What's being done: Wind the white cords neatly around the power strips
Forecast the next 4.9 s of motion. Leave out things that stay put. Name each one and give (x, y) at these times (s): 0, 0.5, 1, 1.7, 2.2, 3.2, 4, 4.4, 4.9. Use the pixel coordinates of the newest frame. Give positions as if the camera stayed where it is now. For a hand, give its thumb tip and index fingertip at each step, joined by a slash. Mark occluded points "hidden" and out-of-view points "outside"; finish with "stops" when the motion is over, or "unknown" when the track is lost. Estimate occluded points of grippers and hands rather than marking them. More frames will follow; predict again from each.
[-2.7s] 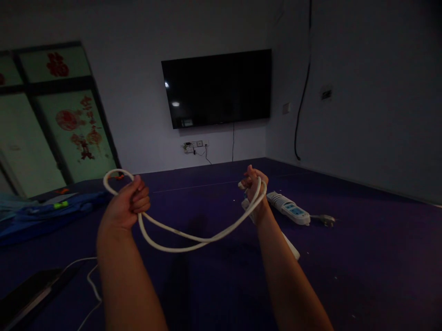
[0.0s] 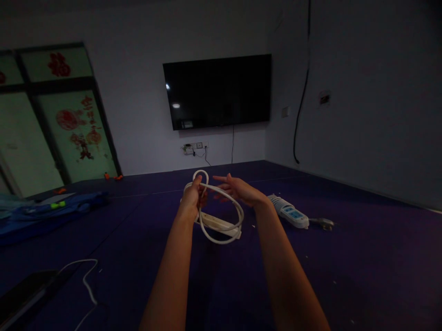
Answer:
long cream power strip with cord: (218, 225) (203, 225) (200, 222) (197, 227) (204, 226) (201, 227) stops
left hand: (201, 175)/(205, 189) (185, 175)/(195, 182) (186, 176)/(193, 177) (189, 182)/(199, 178) (210, 189)/(216, 190) (197, 176)/(207, 182) (184, 172)/(188, 175) (190, 174)/(190, 175) (191, 177)/(188, 175)
right hand: (223, 176)/(212, 180) (207, 187)/(201, 190) (207, 183)/(205, 196) (207, 185)/(205, 188) (212, 175)/(208, 172) (215, 168)/(212, 166) (205, 186)/(207, 186) (203, 194)/(203, 174) (202, 197)/(205, 178)

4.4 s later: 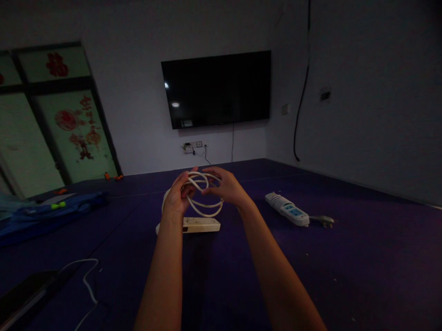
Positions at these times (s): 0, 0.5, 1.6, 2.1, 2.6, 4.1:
long cream power strip with cord: (198, 225) (198, 226) (192, 233) (193, 232) (193, 231) (188, 232)
left hand: (188, 173)/(188, 174) (188, 176)/(186, 174) (195, 180)/(191, 179) (193, 180)/(188, 177) (189, 171)/(202, 178) (187, 177)/(188, 180)
right hand: (201, 193)/(201, 173) (200, 195)/(203, 177) (214, 180)/(210, 176) (206, 174)/(203, 181) (203, 178)/(212, 173) (219, 161)/(226, 163)

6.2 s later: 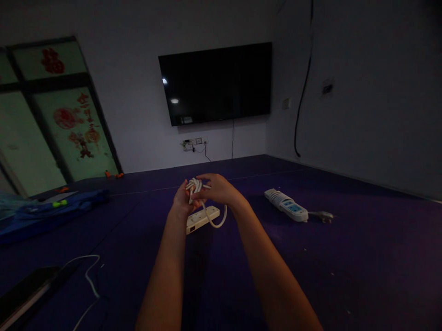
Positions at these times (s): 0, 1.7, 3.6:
long cream power strip with cord: (202, 218) (197, 224) (202, 176)
left hand: (190, 181)/(199, 183) (187, 202)/(186, 199) (209, 203)/(196, 164)
right hand: (193, 197)/(193, 178) (210, 232)/(198, 207) (207, 186)/(199, 182)

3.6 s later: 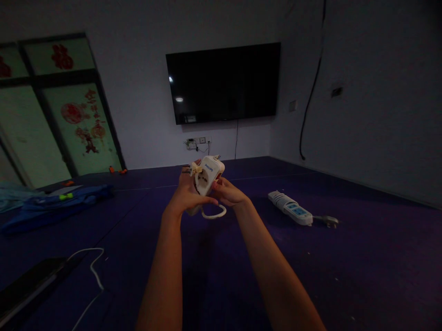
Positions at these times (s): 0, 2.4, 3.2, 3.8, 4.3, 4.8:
long cream power strip with cord: (208, 176) (128, 224) stops
white power strip with blue sockets and cord: (291, 209) (291, 209) (291, 209) (291, 209) (285, 204) (293, 192)
left hand: (214, 202)/(202, 163) (144, 201)/(134, 201) (215, 169)/(213, 173) (201, 168)/(201, 171) stops
right hand: (213, 185)/(204, 181) (207, 179)/(194, 189) (225, 165)/(216, 172) (275, 185)/(282, 181) (279, 212)/(286, 196) (285, 193)/(295, 184)

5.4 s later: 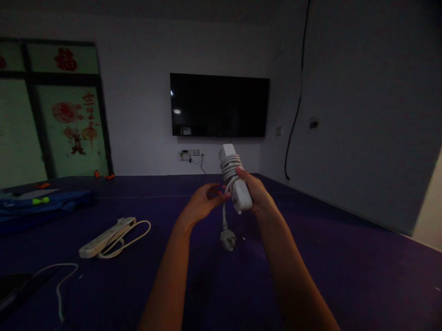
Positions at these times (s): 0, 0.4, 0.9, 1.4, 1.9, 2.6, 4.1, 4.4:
white power strip with blue sockets and cord: (234, 177) (224, 183) (221, 187) (208, 176) (200, 185) (211, 197) (207, 195) (208, 194)
left hand: (231, 196)/(225, 188) (225, 187)/(224, 192) (220, 187)/(219, 191) (217, 186)/(198, 175) (200, 175)/(205, 182) (201, 185)/(218, 193) (193, 177)/(212, 183) (195, 176)/(213, 182)
right hand: (236, 169)/(230, 175) (231, 172)/(217, 175) (225, 174)/(214, 186) (217, 191)/(211, 182) (211, 187)/(215, 186) (253, 169)/(249, 175) unknown

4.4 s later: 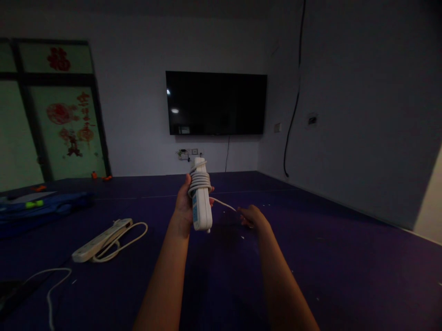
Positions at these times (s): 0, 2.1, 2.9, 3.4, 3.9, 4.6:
white power strip with blue sockets and cord: (201, 193) (202, 198) (191, 192) (198, 196) (202, 196) (196, 195)
left hand: (190, 175)/(209, 180) (203, 183)/(209, 188) (185, 182)/(200, 178) (195, 185)/(207, 182) (206, 184)/(206, 186) (189, 181)/(209, 182)

